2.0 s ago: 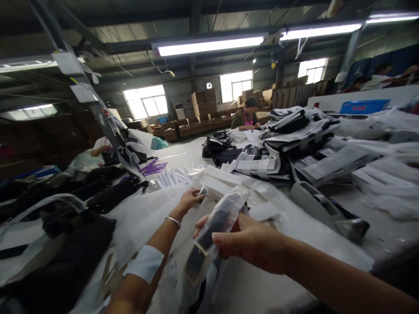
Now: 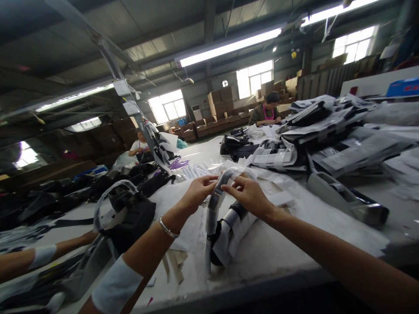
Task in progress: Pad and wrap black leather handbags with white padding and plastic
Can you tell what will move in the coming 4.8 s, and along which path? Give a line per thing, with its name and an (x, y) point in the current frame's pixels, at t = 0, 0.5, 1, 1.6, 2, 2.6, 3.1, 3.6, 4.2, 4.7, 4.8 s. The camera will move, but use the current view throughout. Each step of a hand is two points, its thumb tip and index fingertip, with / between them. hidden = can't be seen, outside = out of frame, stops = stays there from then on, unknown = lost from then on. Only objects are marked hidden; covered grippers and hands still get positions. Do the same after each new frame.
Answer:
black handbag wrapped in white padding: (229, 227) (231, 226) (234, 221) (245, 231) (244, 233) (247, 243) (245, 246) (245, 247) (244, 248) (242, 252) (241, 252)
coiled strap in plastic wrap: (224, 179) (228, 178) (217, 185) (224, 191) (222, 192) (232, 188) (235, 185) (235, 187) (234, 186) (232, 188) (232, 189)
white paper band: hidden hidden hidden (288, 207) (292, 216) (242, 203) (235, 194) (232, 194) (229, 192) (227, 197) (228, 198)
left hand: (225, 181)/(224, 178) (225, 175)/(228, 185) (214, 176)/(211, 170) (222, 185)/(216, 179) (220, 187)/(214, 180) (231, 189)/(226, 182) (234, 190)/(229, 182) (234, 190)/(229, 184) (228, 189)/(232, 187) (228, 193)/(222, 186) (227, 193)/(216, 184)
right hand: (222, 186)/(228, 189) (221, 187)/(222, 181) (265, 205)/(264, 201) (286, 215)/(291, 213) (288, 218)/(292, 221) (247, 205)/(246, 209) (237, 198)/(238, 205) (239, 198)/(236, 197) (232, 193)/(226, 194) (233, 194)/(226, 197) (242, 183)/(232, 191)

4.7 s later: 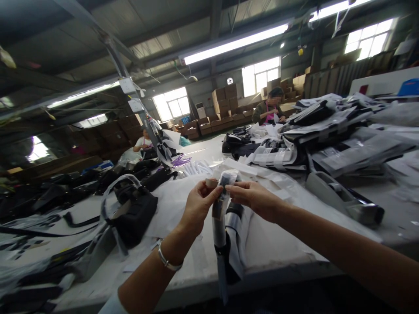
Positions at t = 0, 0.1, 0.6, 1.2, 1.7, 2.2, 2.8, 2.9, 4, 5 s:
black handbag wrapped in white padding: (232, 240) (232, 240) (232, 241) (232, 241) (236, 248) (236, 241) (237, 229) (236, 228) (235, 228) (229, 237)
coiled strap in plastic wrap: (227, 182) (226, 184) (229, 181) (227, 183) (227, 182) (229, 182) (218, 190) (217, 191) (218, 190) (226, 184)
left hand: (223, 187)/(218, 181) (222, 187)/(213, 179) (224, 188)/(220, 189) (223, 190)/(222, 190) (222, 198)/(218, 184) (229, 199)/(222, 182) (220, 191)/(211, 184) (218, 191)/(209, 184) (219, 189)/(211, 184) (225, 193)/(218, 187)
right hand: (227, 188)/(222, 191) (236, 178)/(226, 186) (228, 188)/(222, 185) (225, 188)/(224, 187) (225, 188)/(228, 193) (229, 188)/(227, 188) (281, 184)/(278, 180) (339, 184)/(340, 182) (386, 216)/(389, 222) (223, 191)/(231, 199)

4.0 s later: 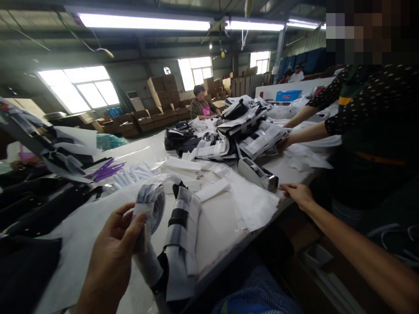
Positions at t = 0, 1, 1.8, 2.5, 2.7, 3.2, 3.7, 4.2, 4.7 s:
black handbag wrapped in white padding: (178, 244) (168, 263) (171, 264) (173, 264) (179, 264) (181, 217) (184, 223) stops
coiled strap in plastic wrap: (150, 207) (154, 199) (156, 203) (159, 194) (156, 195) (165, 174) (164, 184) stops
white paper band: (142, 211) (144, 213) (145, 211) (153, 204) hidden hidden hidden hidden hidden
left hand: (144, 211)/(135, 203) (148, 217)/(141, 209) (139, 218)/(140, 207) (134, 231)/(142, 221) (133, 263)/(136, 239) (169, 256)/(159, 233) outside (148, 247)/(150, 236) (125, 239)/(130, 236)
right hand: (280, 185)/(282, 188) (145, 216)/(161, 220) (161, 208)/(171, 213) (142, 202)/(161, 174) (139, 203)/(158, 174) (164, 183)/(172, 170) (195, 239)/(183, 222) (206, 243)/(197, 227) (207, 242)/(200, 228)

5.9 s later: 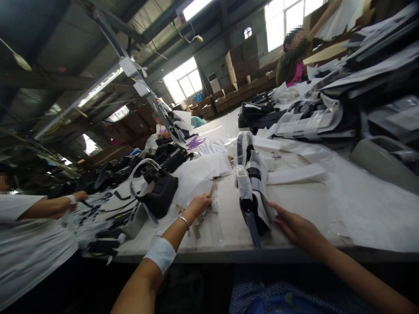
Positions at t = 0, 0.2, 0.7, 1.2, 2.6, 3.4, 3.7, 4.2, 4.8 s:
black handbag wrapped in white padding: (254, 192) (254, 192) (254, 192) (251, 198) (229, 200) (259, 213) (260, 213) (256, 212) (256, 213)
coiled strap in plastic wrap: (242, 153) (242, 153) (242, 153) (235, 165) hidden hidden hidden hidden hidden
small white buckle wrapper: (211, 193) (204, 192) (188, 175) (187, 170) (204, 199) (255, 174) (254, 174) (245, 176) (241, 183)
left hand: (214, 203)/(212, 203) (208, 192)/(206, 192) (191, 172)/(188, 171) (188, 167)/(185, 167) (206, 192)/(206, 197) (261, 194)/(265, 190) (254, 194)/(260, 193) (249, 194)/(252, 188) (238, 191)/(232, 185)
right hand: (277, 220)/(269, 203) (277, 220)/(269, 203) (272, 215)/(260, 201) (269, 203)/(258, 201) (236, 199)/(237, 201) (258, 194)/(265, 204) (262, 195)/(264, 206) (266, 209)/(255, 197) (265, 200)/(258, 186)

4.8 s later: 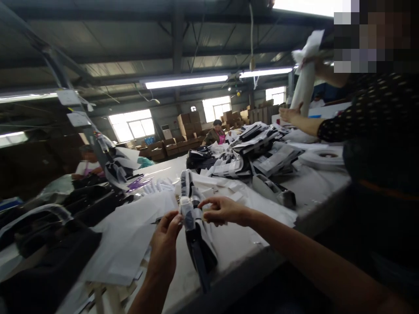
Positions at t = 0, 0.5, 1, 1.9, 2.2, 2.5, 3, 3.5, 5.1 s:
black handbag wrapped in white padding: (199, 235) (203, 239) (203, 238) (205, 240) stops
small white buckle wrapper: (185, 206) (190, 207) (191, 209) (192, 210) (194, 209) (191, 207) (193, 209) (198, 211) (188, 210)
left hand: (182, 213)/(178, 212) (189, 214)/(183, 203) (192, 217)/(185, 202) (193, 214)/(175, 197) (193, 212)/(173, 196) (193, 212)/(185, 194) (195, 214)/(177, 194) (196, 214)/(199, 192) (187, 227)/(177, 215)
right hand: (203, 216)/(199, 209) (209, 217)/(200, 208) (202, 210)/(199, 208) (194, 211)/(191, 212) (194, 212)/(191, 210) (196, 214)/(191, 213) (198, 208)/(199, 218) (200, 208)/(193, 219) (195, 237)/(194, 208)

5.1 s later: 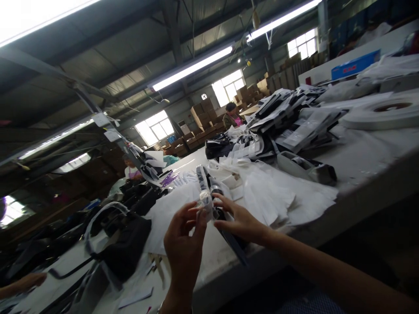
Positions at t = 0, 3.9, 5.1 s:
black handbag wrapped in white padding: (226, 222) (261, 105) (261, 105)
left hand: (204, 214)/(195, 204) (223, 215)/(225, 216) (242, 199)/(244, 198)
right hand: (215, 222)/(212, 196) (301, 195)/(292, 190) unknown

